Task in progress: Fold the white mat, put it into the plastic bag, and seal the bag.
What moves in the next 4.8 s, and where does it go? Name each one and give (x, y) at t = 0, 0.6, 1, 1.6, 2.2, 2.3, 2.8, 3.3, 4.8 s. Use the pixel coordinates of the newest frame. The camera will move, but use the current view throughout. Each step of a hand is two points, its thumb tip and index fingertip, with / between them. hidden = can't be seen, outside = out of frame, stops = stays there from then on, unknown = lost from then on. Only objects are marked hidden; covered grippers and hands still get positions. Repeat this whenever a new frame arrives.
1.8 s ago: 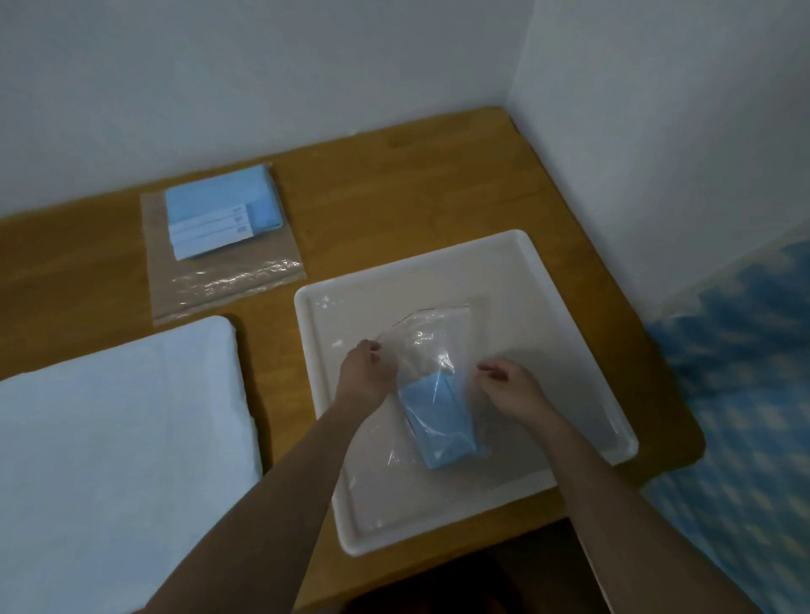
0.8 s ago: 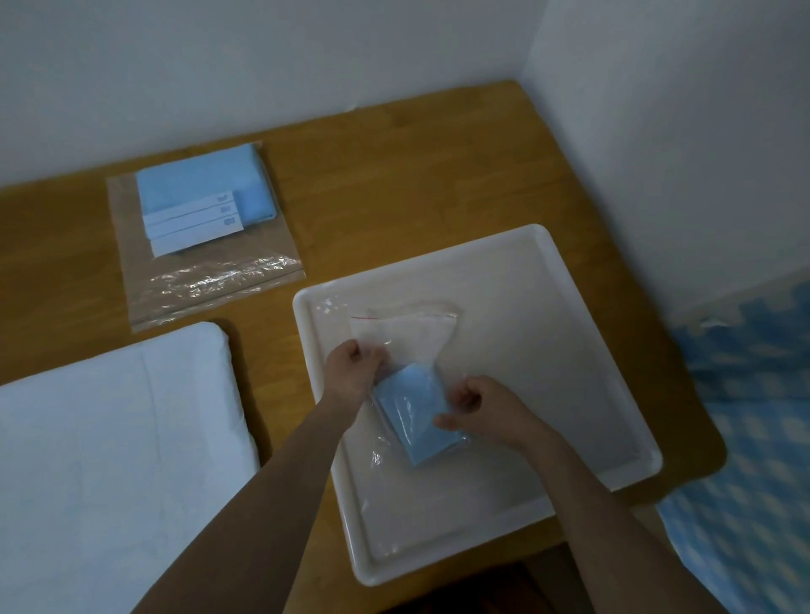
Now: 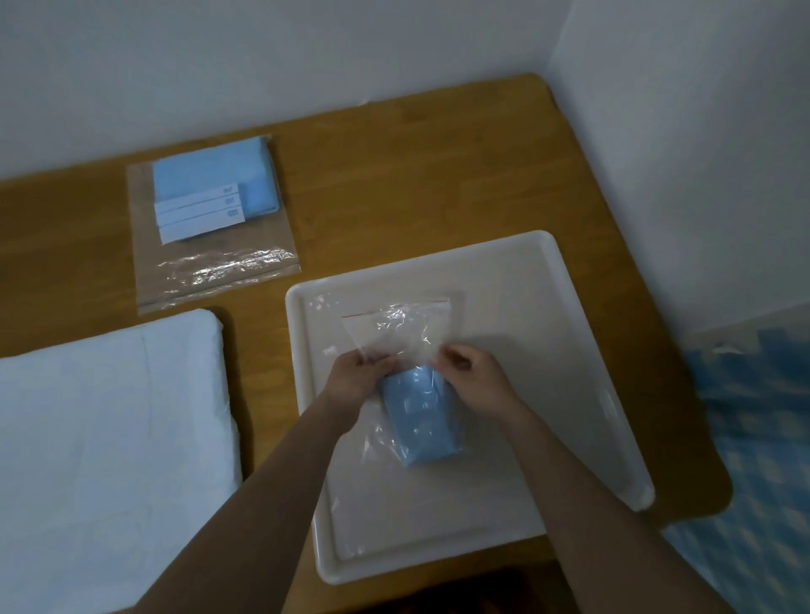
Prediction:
small red-striped zip bag with folded blue mat: (413, 387) (453, 407) (446, 405) (444, 405) (440, 407) (437, 407) (435, 407) (451, 402) (431, 413)
left hand: (401, 361)/(404, 359) (430, 384)/(416, 355) (449, 425)/(412, 369) (435, 401)/(409, 354) (418, 357)/(402, 330) (418, 356)/(401, 330) (416, 359)/(402, 331) (450, 351)/(437, 319) (398, 361)/(386, 328)
right hand: (433, 359)/(435, 367) (473, 355)/(479, 369) (467, 326)/(472, 341) (458, 370)/(456, 338) (438, 354)/(431, 321) (435, 353)/(429, 322) (428, 354)/(428, 327) (472, 342)/(472, 309) (416, 360)/(405, 318)

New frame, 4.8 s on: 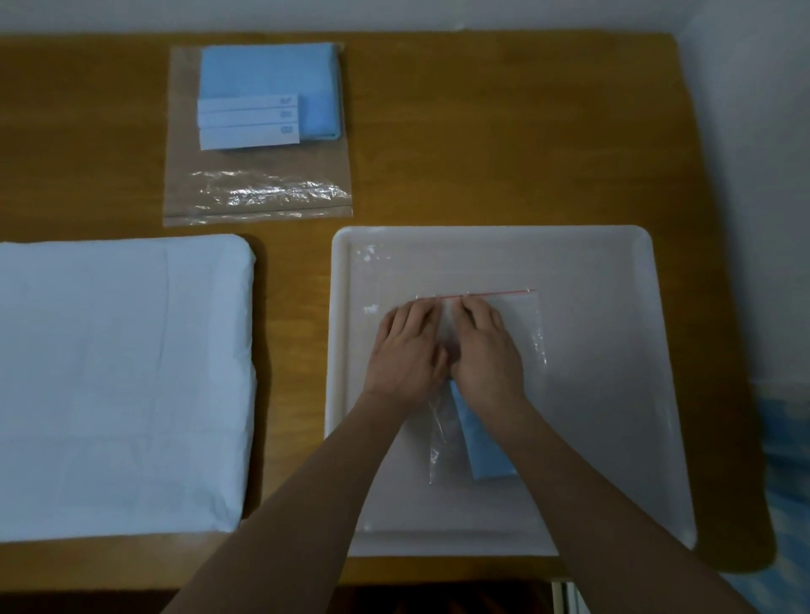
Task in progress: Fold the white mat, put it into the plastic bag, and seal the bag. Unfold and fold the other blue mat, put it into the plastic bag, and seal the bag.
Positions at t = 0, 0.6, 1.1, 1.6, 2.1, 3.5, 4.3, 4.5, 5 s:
small red-striped zip bag with folded blue mat: (468, 405) (476, 397) (488, 400) (495, 410) (486, 495) outside outside hidden hidden
left hand: (444, 341)/(436, 301) (431, 341)/(419, 303) (427, 340)/(408, 313) (435, 377)/(431, 376) (436, 462)/(435, 467) outside outside outside (162, 511)/(187, 462)
right hand: (462, 343)/(459, 295) (485, 349)/(474, 300) (564, 341)/(561, 310) (547, 381)/(550, 386) (535, 490)/(543, 486) outside outside outside (342, 528)/(335, 474)

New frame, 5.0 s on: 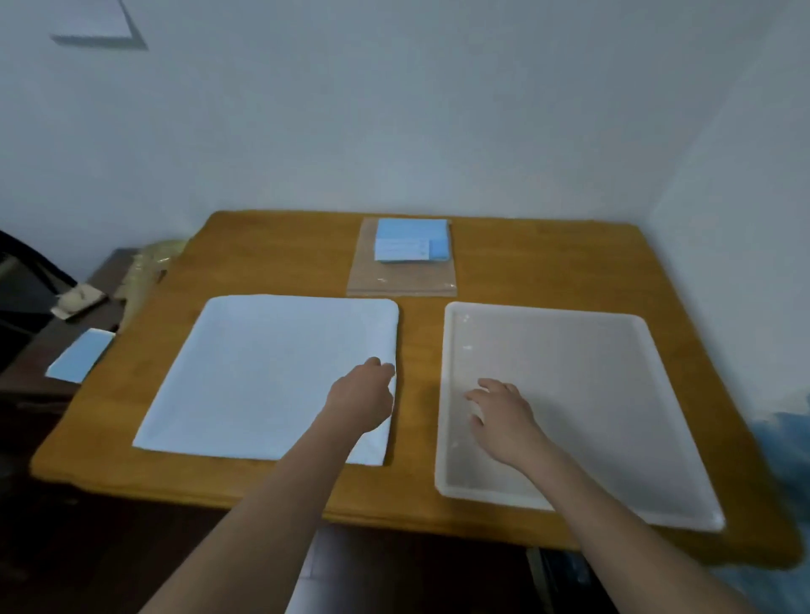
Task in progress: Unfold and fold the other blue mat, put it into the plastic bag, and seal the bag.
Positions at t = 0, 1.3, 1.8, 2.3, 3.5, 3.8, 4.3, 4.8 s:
large clear zip bag with white label: (404, 257) (404, 231) (486, 266) (532, 302) (592, 317) (576, 293) (572, 322) (571, 301)
larger folded blue mat: (413, 239) (434, 243) (496, 284) (541, 312) (575, 318) (561, 295) (551, 330) (557, 312)
left hand: (382, 383)/(389, 370) (421, 227)/(418, 211) (492, 200)/(486, 214) (604, 207)/(594, 218) (600, 181)/(608, 205) (587, 170)/(594, 197) (594, 206)/(601, 219) (611, 190)/(598, 217)
right hand: (473, 409)/(465, 391) (440, 201)/(434, 195) (519, 188)/(527, 171) (602, 192)/(599, 207) (610, 198)/(612, 198) (593, 195)/(597, 208) (601, 211)/(603, 220) (604, 214)/(607, 223)

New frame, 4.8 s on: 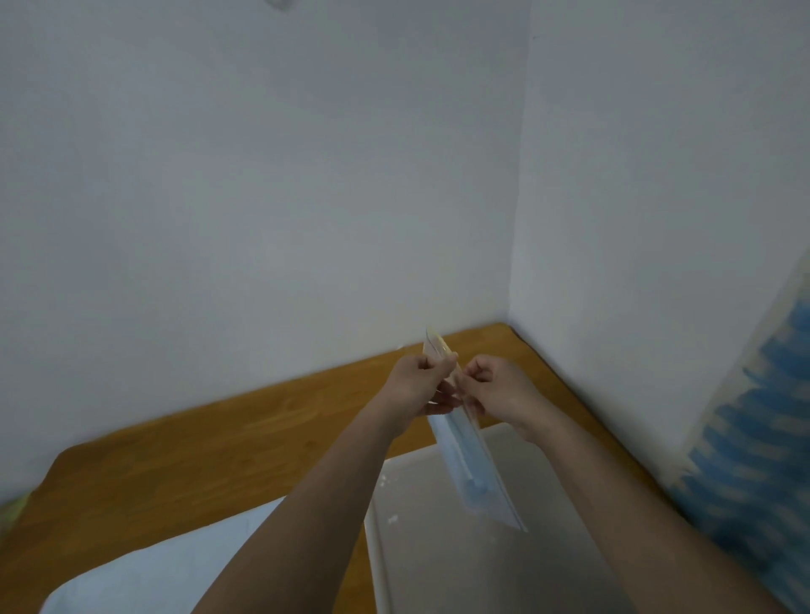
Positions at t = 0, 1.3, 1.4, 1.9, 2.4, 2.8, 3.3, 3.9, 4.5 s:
large clear zip bag with white label: (471, 446) (471, 440) (472, 437) (465, 433) (460, 431) (454, 426) (465, 451) (519, 510) (527, 517)
larger folded blue mat: (464, 456) (479, 474) (481, 469) (468, 472) (461, 474) (456, 464) (456, 476) (496, 517) (511, 528)
left hand: (453, 356)/(454, 378) (446, 372)/(453, 386) (444, 367)/(452, 383) (454, 376)/(463, 393) (461, 385)/(463, 397) (441, 373)/(444, 378) (454, 391)/(448, 395) (469, 492)/(466, 497) (467, 521)/(469, 517)
right hand: (458, 375)/(462, 385) (470, 373)/(470, 385) (458, 378)/(462, 392) (481, 379)/(478, 387) (469, 383)/(473, 395) (461, 386)/(476, 381) (496, 427)/(492, 419) (578, 531)/(578, 546) (602, 521)/(576, 540)

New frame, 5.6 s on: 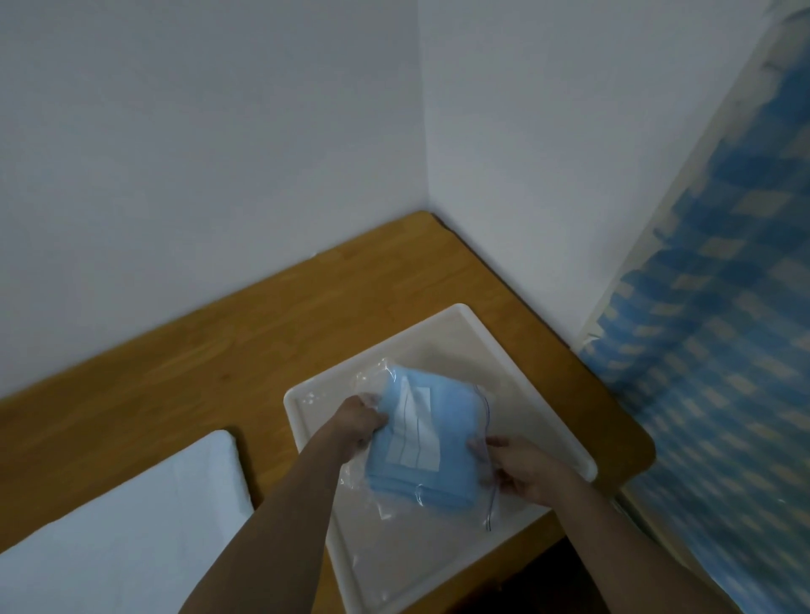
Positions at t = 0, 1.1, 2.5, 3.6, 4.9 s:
large clear zip bag with white label: (418, 441) (359, 476) outside (578, 546) hidden
larger folded blue mat: (428, 438) (446, 403) stops
left hand: (386, 420)/(394, 409) (326, 468)/(335, 475) outside (582, 595)/(574, 573) (378, 483)/(375, 460)
right hand: (463, 444)/(464, 452) (376, 492)/(377, 423) outside (613, 577)/(590, 553) (466, 460)/(460, 433)

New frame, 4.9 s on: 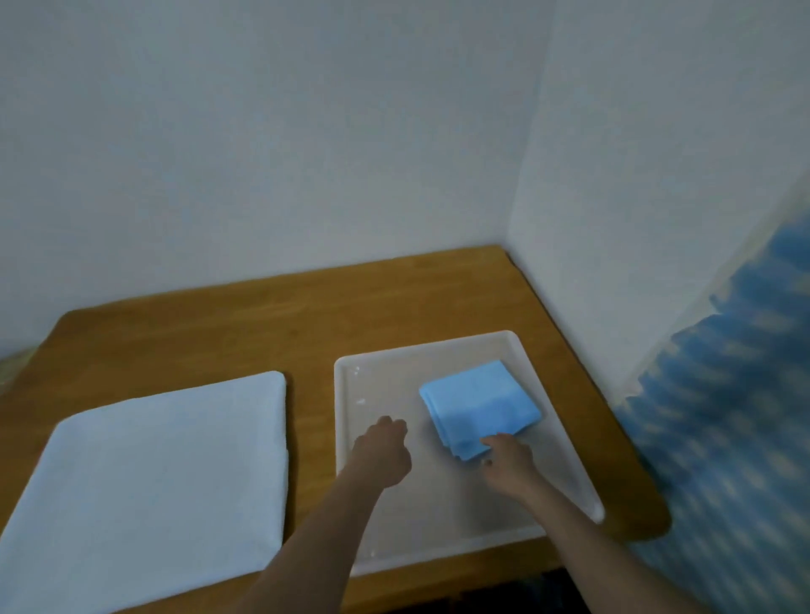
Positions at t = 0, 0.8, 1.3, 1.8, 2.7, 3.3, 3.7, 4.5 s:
larger folded blue mat: (480, 408) (470, 398) (452, 360) (440, 370) (428, 393) (410, 395) (414, 390) (403, 375)
left hand: (402, 441)/(404, 425) (408, 397)/(408, 382) (419, 377)/(425, 349) (402, 364)/(400, 377) (397, 346)/(384, 334) (388, 418)/(388, 421) (374, 376)/(378, 391) (373, 403)/(376, 405)
right hand: (482, 455)/(482, 433) (473, 417)/(475, 422) (450, 363)/(452, 349) (455, 356)/(457, 358) (463, 409)/(465, 415) (464, 414)/(457, 409) (446, 366)/(448, 376) (449, 432)/(440, 400)

